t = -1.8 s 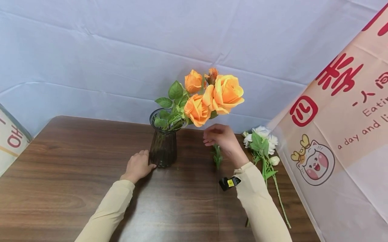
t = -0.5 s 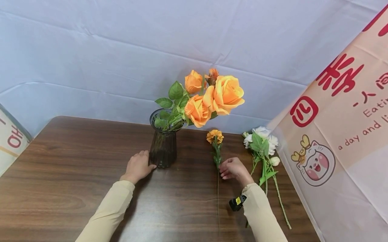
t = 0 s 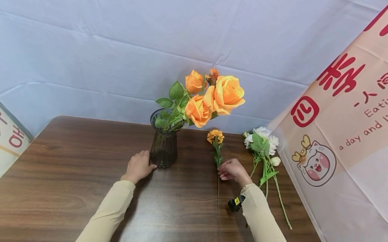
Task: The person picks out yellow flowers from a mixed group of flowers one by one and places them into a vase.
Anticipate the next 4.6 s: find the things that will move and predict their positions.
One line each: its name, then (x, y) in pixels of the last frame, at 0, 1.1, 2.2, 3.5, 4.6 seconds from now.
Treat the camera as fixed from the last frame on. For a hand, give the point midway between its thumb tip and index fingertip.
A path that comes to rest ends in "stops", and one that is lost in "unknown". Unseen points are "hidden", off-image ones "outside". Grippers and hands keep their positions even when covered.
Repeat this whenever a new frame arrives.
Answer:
orange marigold stem: (218, 159) (220, 158) (234, 153) (243, 152) (246, 144)
right hand: (223, 169) (223, 169) (233, 165) (235, 159) (239, 149)

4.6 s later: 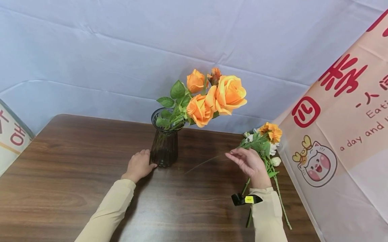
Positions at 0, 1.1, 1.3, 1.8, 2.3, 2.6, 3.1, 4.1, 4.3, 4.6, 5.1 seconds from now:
orange marigold stem: (247, 144) (250, 125) (250, 122) (253, 120) (255, 120) (256, 120) (261, 119) (255, 118) (253, 117) (253, 116) (253, 112)
right hand: (240, 149) (238, 129) (239, 126) (240, 122) (242, 120) (243, 119) (248, 118) (236, 120) (234, 120) (233, 118) (232, 112)

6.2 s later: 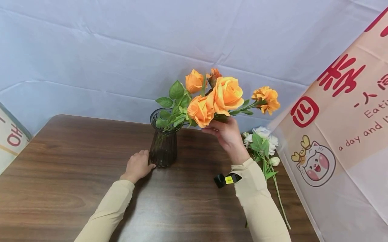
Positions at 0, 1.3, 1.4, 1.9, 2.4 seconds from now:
orange marigold stem: (238, 111) (221, 110) (220, 110) (215, 113) hidden
right hand: (213, 114) (195, 118) (194, 119) (188, 121) unknown

